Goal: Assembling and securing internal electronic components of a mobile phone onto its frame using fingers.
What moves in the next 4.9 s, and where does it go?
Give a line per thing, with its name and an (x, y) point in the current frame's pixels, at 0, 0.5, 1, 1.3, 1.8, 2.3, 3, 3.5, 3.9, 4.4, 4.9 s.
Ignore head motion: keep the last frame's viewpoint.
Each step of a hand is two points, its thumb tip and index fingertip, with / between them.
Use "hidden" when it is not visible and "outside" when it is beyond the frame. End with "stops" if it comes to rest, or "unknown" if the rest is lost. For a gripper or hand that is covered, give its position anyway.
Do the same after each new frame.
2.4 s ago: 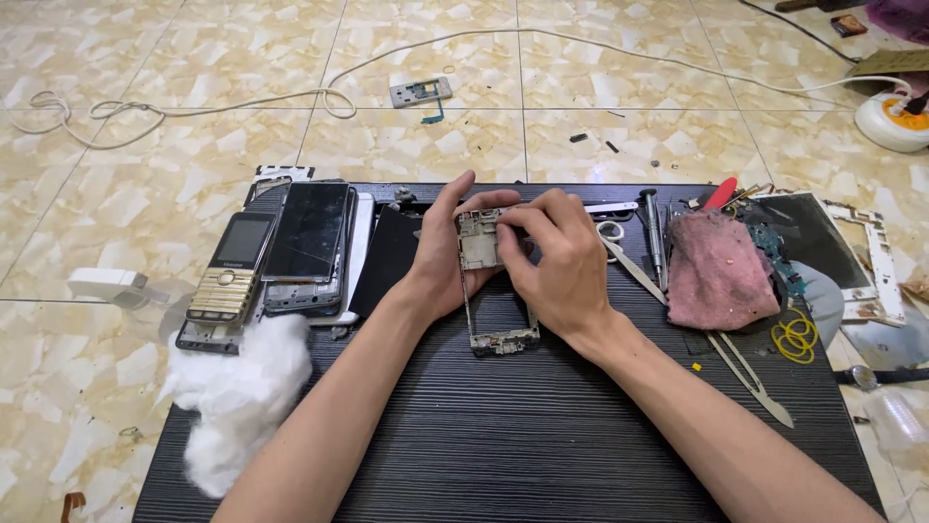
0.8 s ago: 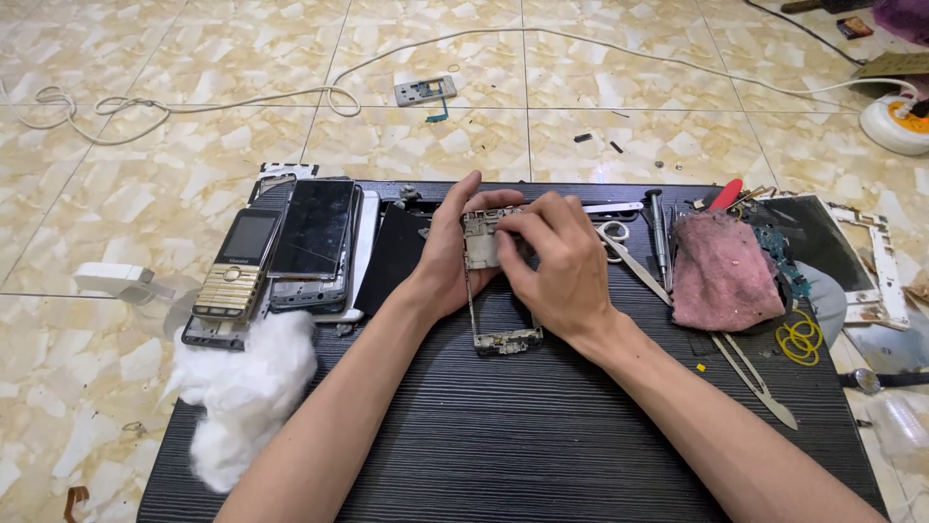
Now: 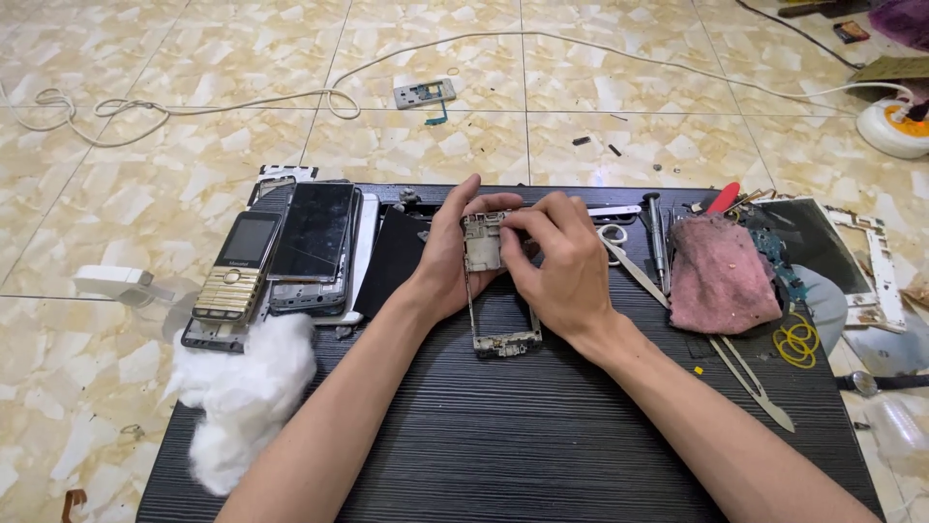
left hand: (470, 181)/(513, 201) (470, 181)/(515, 201) (472, 183)/(515, 201) (473, 181)/(516, 200) (474, 181)/(515, 201) (473, 180)/(516, 198) (455, 180)/(506, 193) (440, 195)/(492, 196) stops
right hand: (509, 230)/(509, 230) (506, 231)/(506, 231) (506, 232)/(506, 232) (502, 234)/(500, 234) (501, 235)/(499, 234) (500, 235)/(500, 235) (503, 231)/(501, 230) (492, 239)/(490, 236) stops

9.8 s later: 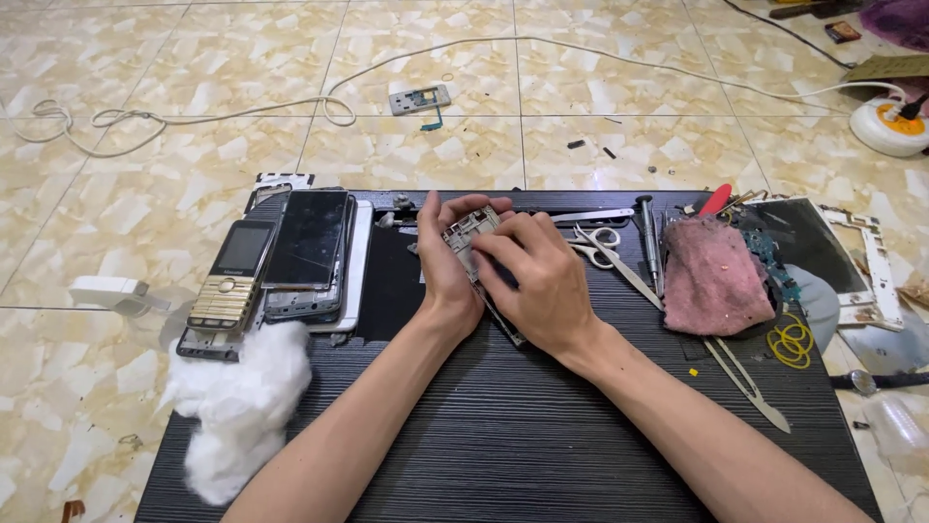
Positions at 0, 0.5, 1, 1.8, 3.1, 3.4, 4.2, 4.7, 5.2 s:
left hand: (426, 196)/(482, 203) (428, 197)/(484, 203) (429, 196)/(484, 203) (416, 212)/(466, 207) (420, 202)/(480, 202) (422, 203)/(481, 203) (424, 205)/(479, 205) (436, 211)/(479, 205) (438, 211)/(482, 205)

